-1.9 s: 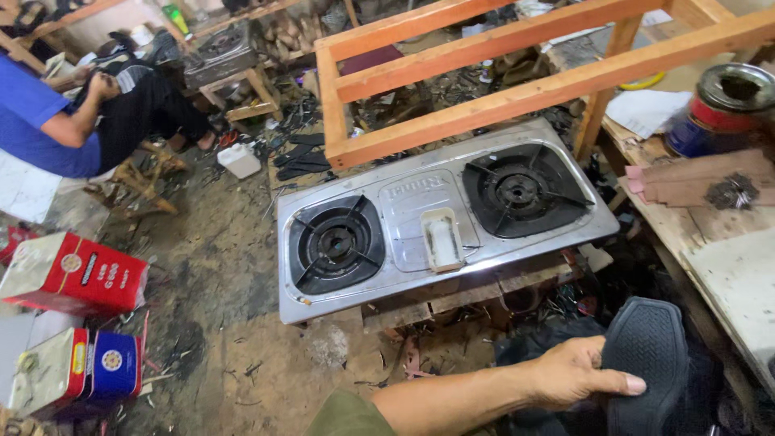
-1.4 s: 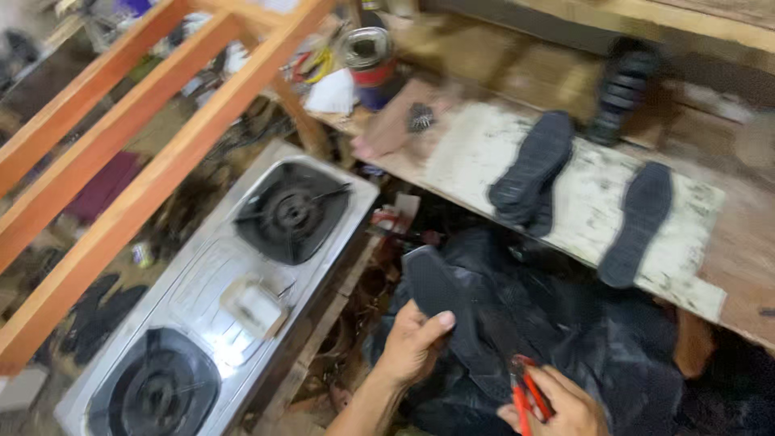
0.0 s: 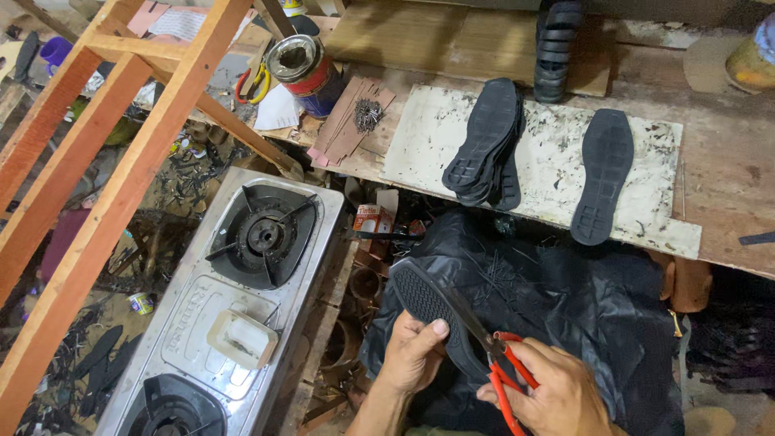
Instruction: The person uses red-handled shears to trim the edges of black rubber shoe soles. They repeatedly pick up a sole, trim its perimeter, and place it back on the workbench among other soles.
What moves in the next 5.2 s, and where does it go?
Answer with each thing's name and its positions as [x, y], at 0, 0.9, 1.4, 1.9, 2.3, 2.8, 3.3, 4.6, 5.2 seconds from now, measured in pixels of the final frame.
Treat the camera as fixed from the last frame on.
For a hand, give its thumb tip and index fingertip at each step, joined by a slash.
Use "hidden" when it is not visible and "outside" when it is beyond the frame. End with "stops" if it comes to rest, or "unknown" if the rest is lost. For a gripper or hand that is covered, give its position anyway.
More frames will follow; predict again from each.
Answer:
red-handled shears: [495, 354] [509, 356] [516, 349] [509, 375] [503, 366] [507, 365] [516, 359] [528, 343] [532, 363]
black rubber shoe sole: [443, 321] [457, 341] [455, 336] [443, 310] [447, 316] [450, 314] [445, 308] [449, 316] [451, 333]
left hand: [442, 325]/[447, 294] [452, 339]/[459, 314] [449, 334]/[457, 315] [439, 315]/[439, 285] [452, 323]/[454, 293] [453, 322]/[454, 293] [437, 308]/[444, 286] [439, 310]/[449, 297] [443, 329]/[449, 329]
right hand: [484, 397]/[496, 335] [496, 396]/[509, 346] [507, 389]/[515, 353] [514, 415]/[515, 385] [489, 403]/[504, 358] [496, 407]/[510, 359] [504, 398]/[520, 348] [514, 390]/[529, 340] [527, 416]/[534, 354]

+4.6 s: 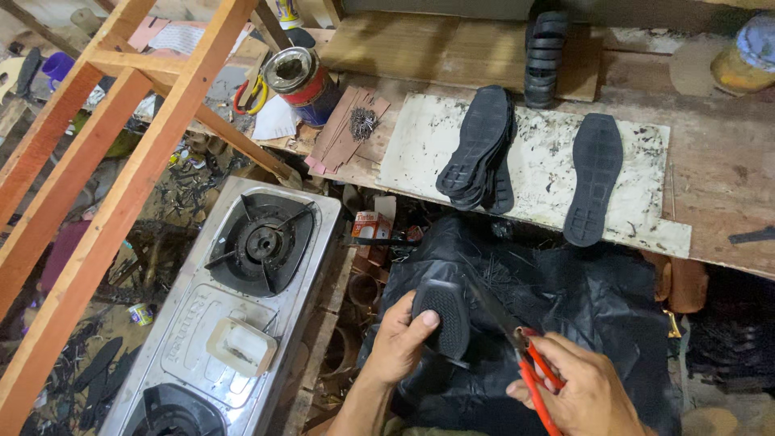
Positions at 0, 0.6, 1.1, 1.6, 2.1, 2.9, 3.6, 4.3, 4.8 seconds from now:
red-handled shears: [522, 344] [527, 364] [535, 377] [526, 341] [529, 317] [507, 351] [522, 381] [512, 372] [511, 373]
black rubber shoe sole: [443, 319] [445, 336] [441, 345] [465, 355] [474, 327] [447, 354] [392, 281] [407, 300] [409, 302]
left hand: [433, 313]/[444, 300] [437, 332]/[443, 331] [435, 343]/[433, 343] [459, 351]/[462, 341] [448, 323]/[480, 319] [460, 365]/[462, 323] [401, 294]/[383, 263] [414, 313]/[395, 275] [415, 315]/[396, 277]
right hand: [510, 391]/[524, 341] [522, 416]/[528, 354] [541, 433]/[540, 369] [517, 389]/[526, 361] [515, 350]/[515, 346] [508, 369]/[510, 330] [531, 425]/[516, 393] [500, 412]/[513, 379] [497, 415]/[512, 371]

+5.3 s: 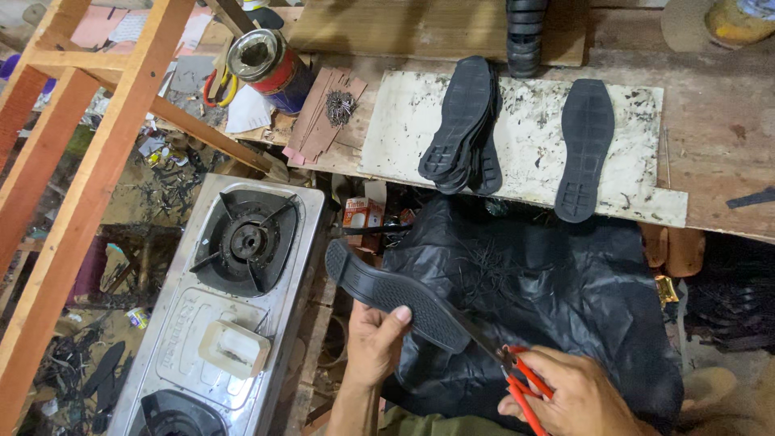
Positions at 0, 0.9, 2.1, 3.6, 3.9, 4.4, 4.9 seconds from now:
red-handled shears: [507, 362] [517, 365] [505, 340] [559, 344] [535, 327] [526, 317] [533, 332]
black rubber shoe sole: [396, 297] [415, 311] [438, 319] [424, 318] [424, 341] [431, 339] [423, 318]
left hand: [405, 311]/[389, 275] [425, 337]/[424, 299] [435, 325]/[443, 297] [431, 341]/[432, 276] [391, 276]/[443, 266] [416, 290]/[462, 336] [380, 254]/[426, 241]
right hand: [500, 408]/[509, 359] [512, 409]/[514, 362] [499, 390]/[509, 330] [558, 396]/[562, 365] [525, 374]/[545, 327] [530, 360]/[545, 312] [512, 371]/[529, 326]

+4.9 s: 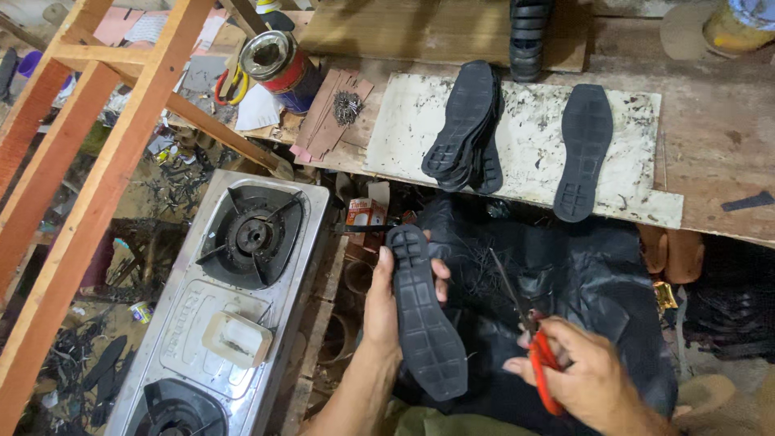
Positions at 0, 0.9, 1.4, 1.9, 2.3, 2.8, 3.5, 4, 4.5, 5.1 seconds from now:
red-handled shears: [530, 329] [568, 323] [578, 326] [581, 331] [578, 327] [566, 325] [536, 331] [521, 360] [519, 362] [521, 369]
black rubber shoe sole: [423, 312] [500, 204] [581, 148] [589, 146] [589, 143] [582, 146] stops
black rubber shoe sole: [461, 119] [461, 119] [461, 119] [461, 119] [461, 119] [468, 120] [451, 253] [429, 265] [432, 273] [427, 279]
left hand: [383, 248]/[428, 238] [529, 220]/[472, 181] [583, 209]/[559, 181] [584, 215]/[571, 176] [590, 211]/[570, 176] [472, 149]/[445, 136] [458, 269]/[463, 237] [443, 290]/[434, 249] [445, 304]/[439, 262] [433, 297]/[434, 269]
right hand: [509, 367]/[526, 324] [541, 344]/[552, 333] [546, 347]/[558, 333] [547, 346]/[558, 331] [544, 343]/[558, 328] [534, 340]/[549, 323] [524, 359]/[536, 341] [512, 397]/[524, 346] [510, 400]/[522, 347] [510, 406]/[520, 367]

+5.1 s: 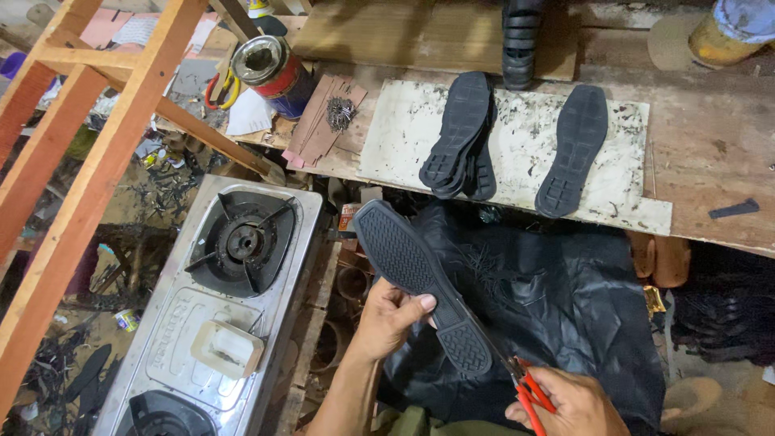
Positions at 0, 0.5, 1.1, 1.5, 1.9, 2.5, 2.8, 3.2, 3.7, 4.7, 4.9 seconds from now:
red-handled shears: [517, 373] [518, 376] [516, 367] [515, 368] [517, 365] [503, 343] [499, 346] [501, 361] stops
black rubber shoe sole: [423, 283] [432, 291] [457, 310] [463, 312] [470, 319] [454, 318] [454, 326] [437, 299] [442, 315] [452, 326] [444, 321]
left hand: [429, 302]/[430, 274] [436, 305]/[436, 270] [459, 321]/[462, 289] [467, 321]/[469, 289] [463, 327]/[466, 289] [449, 319]/[451, 284] [452, 329]/[455, 294] [425, 307]/[435, 282] [431, 313]/[443, 292] [438, 319]/[449, 298] [436, 320]/[447, 299]
right hand: [506, 411]/[516, 371] [513, 414]/[515, 380] [514, 402]/[515, 362] [507, 398]/[504, 368] [515, 392]/[510, 368] [491, 381]/[507, 340] [485, 377]/[500, 335] [486, 396]/[503, 352] [485, 398]/[501, 341] [485, 399]/[503, 337] [487, 399]/[501, 347]

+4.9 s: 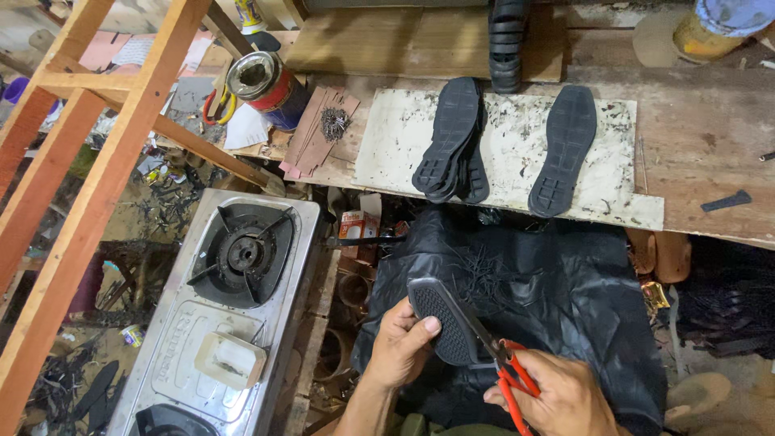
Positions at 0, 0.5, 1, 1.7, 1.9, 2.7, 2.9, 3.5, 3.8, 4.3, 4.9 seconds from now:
red-handled shears: [500, 356] [503, 354] [516, 352] [531, 362] [538, 369] [524, 342] [517, 299] [545, 305] [510, 339] [507, 354] [506, 360]
black rubber shoe sole: [443, 322] [446, 328] [442, 322] [438, 338] [438, 343] [460, 361] [465, 349] [459, 324] [406, 292] [404, 298] [411, 304]
left hand: [434, 322]/[445, 300] [438, 329]/[449, 307] [428, 319]/[443, 309] [428, 335]/[434, 335] [429, 341]/[435, 340] [451, 361]/[459, 348] [471, 371]/[474, 347] [465, 368]/[472, 327] [415, 312]/[405, 280] [409, 316]/[398, 283] [415, 328]/[409, 294]
right hand: [489, 399]/[501, 346] [492, 401]/[504, 336] [503, 397]/[515, 343] [537, 417]/[538, 357] [546, 427]/[544, 372] [519, 397]/[524, 350] [502, 342]/[512, 327] [510, 343]/[517, 330] [498, 382]/[511, 337] [504, 404]/[513, 348] [502, 411]/[510, 349]

